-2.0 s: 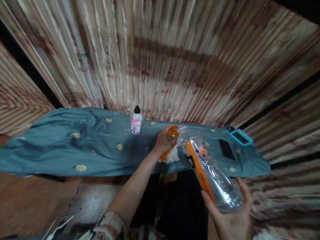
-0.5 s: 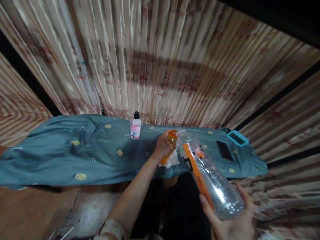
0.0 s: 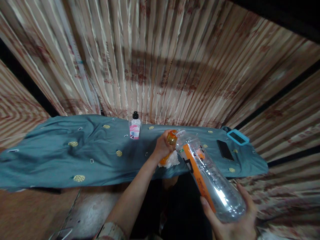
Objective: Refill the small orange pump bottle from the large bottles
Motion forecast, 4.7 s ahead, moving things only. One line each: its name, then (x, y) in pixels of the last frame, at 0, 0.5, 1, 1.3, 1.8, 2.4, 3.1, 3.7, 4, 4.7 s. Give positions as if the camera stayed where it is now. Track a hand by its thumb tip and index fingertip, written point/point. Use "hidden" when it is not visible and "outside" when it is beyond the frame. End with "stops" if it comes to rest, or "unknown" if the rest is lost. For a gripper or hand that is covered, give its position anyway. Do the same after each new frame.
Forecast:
left hand: (177, 146)/(175, 133) (178, 147)/(173, 133) (178, 148)/(173, 134) (176, 149)/(171, 133) (175, 150)/(171, 133) (174, 150)/(170, 136) stops

